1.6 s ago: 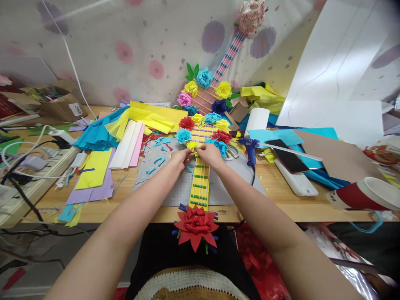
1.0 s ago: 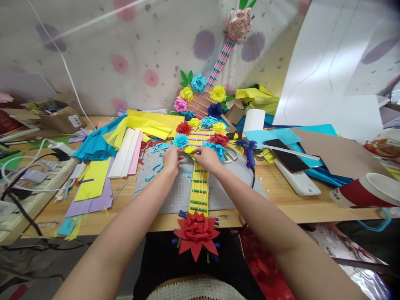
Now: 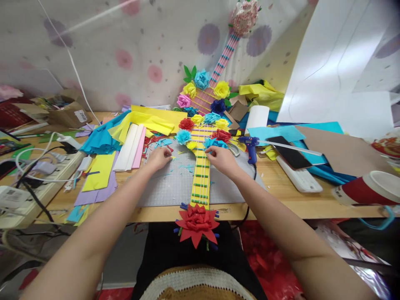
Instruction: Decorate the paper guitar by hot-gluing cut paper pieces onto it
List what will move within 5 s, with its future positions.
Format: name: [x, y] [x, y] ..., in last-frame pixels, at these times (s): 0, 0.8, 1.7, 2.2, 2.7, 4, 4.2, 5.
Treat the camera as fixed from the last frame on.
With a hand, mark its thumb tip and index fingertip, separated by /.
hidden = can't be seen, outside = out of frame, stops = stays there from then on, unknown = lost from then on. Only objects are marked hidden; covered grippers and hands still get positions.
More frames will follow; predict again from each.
blue hot glue gun: [251, 145] [251, 145] [251, 144] [250, 143] [256, 139] [212, 149] [212, 149] [220, 143]
small yellow paper petal: [173, 157] [178, 156] [195, 152] [196, 152] [190, 155] stops
left hand: [172, 158]/[171, 158] [177, 158]/[173, 153] [194, 155]/[193, 154] [193, 154]/[194, 155] [190, 156]/[187, 156] [189, 157]/[181, 153] stops
right hand: [209, 155]/[205, 154] [195, 155]/[192, 155] [252, 158]/[256, 163] [244, 148]/[252, 148] [248, 141]/[250, 144] [208, 156]/[213, 159] [207, 156]/[211, 158] [216, 150]/[222, 156]

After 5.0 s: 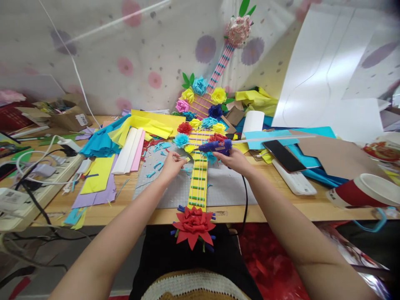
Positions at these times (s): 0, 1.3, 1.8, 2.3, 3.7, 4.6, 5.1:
blue hot glue gun: [217, 147] [237, 146] stops
left hand: [188, 160]/[179, 157] [188, 154]/[181, 152] [190, 153]/[181, 151] [187, 153]/[187, 152] [188, 152]/[188, 151] stops
right hand: [212, 153]/[219, 159] [231, 148]/[229, 156] stops

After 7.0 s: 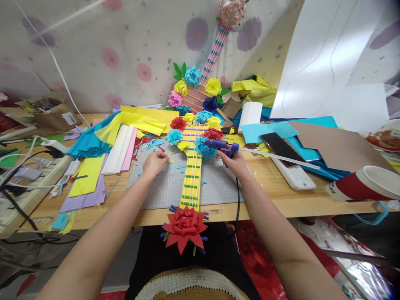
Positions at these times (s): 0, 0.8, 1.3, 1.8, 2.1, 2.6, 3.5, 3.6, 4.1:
blue hot glue gun: [222, 147] [195, 150] [196, 149] [198, 147] [218, 138] [228, 138] stops
small yellow paper petal: [170, 156] [173, 157] [174, 156] [176, 156] [178, 158] [183, 150] hidden hidden hidden
left hand: [168, 159]/[167, 160] [174, 158]/[168, 155] [174, 158]/[168, 155] [177, 158]/[170, 156] [178, 159]/[175, 159] [182, 153]/[181, 154] [183, 148]/[185, 135] [182, 148]/[185, 135] [184, 147]/[186, 130]
right hand: [217, 152]/[221, 156] [192, 158]/[195, 157] [192, 157]/[193, 155] [194, 154]/[196, 153] [213, 142]/[217, 152] [224, 143]/[222, 152] stops

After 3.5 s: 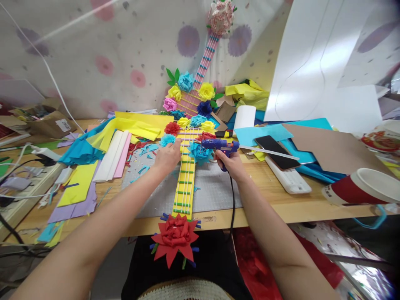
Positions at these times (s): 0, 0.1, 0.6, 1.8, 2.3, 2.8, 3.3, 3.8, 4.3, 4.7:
blue hot glue gun: [221, 146] [221, 146] [221, 145] [219, 147] [218, 148] [214, 150] [214, 152] [199, 156] [189, 158] [187, 158]
left hand: [177, 154]/[179, 141] [176, 153]/[179, 140] [177, 152]/[179, 135] [178, 153]/[176, 134] [176, 154]/[174, 136] [159, 160]/[160, 162] [166, 169]/[163, 171] [166, 167]/[162, 164] stops
right hand: [216, 150]/[216, 160] [216, 150]/[216, 160] [216, 150]/[216, 160] [214, 151]/[216, 161] [213, 152]/[215, 161] [210, 155]/[213, 162] [210, 156]/[213, 163] [195, 162]/[201, 166] [187, 165]/[189, 162] [185, 164]/[189, 163]

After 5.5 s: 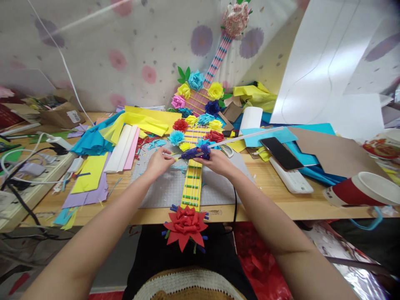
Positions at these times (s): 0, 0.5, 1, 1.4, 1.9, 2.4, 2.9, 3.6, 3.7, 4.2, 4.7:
blue hot glue gun: [198, 152] [207, 150] [245, 149] stops
small yellow paper petal: [176, 157] [177, 155] [185, 155] [185, 156] [188, 154] [189, 149] [188, 147] [185, 144] hidden hidden hidden
left hand: [175, 160]/[170, 155] [180, 158]/[172, 154] [187, 157]/[178, 152] [188, 159]/[179, 154] [190, 155]/[179, 152] [190, 148]/[183, 148] [191, 148]/[180, 146] [183, 143]/[177, 140] [186, 143]/[184, 139] [190, 149]/[193, 147] [186, 153]/[191, 151]
right hand: [194, 159]/[197, 158] [204, 156]/[205, 155] [240, 151]/[244, 154] [241, 150]/[246, 153] [244, 157]/[254, 158] [190, 148]/[193, 148] [189, 148]/[192, 150] [193, 140]/[196, 140] [197, 137]/[199, 137] [199, 131]/[199, 132] [194, 141]/[193, 141]

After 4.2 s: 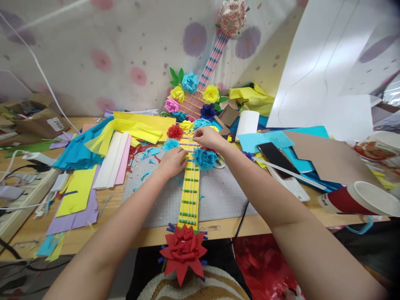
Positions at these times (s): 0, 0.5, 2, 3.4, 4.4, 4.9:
yellow paper guitar with flowers: [192, 180] [192, 180] [192, 180] [192, 181] [129, 146] [139, 163]
left hand: [186, 159]/[189, 156] [182, 165]/[187, 162] [181, 165]/[187, 162] [202, 174]/[186, 155] [137, 160]/[131, 138] [130, 177]/[140, 164]
right hand: [195, 141]/[195, 142] [190, 151]/[189, 152] [184, 151]/[179, 151] [209, 146]/[201, 141] [215, 169]/[208, 166] [224, 174]/[220, 176]

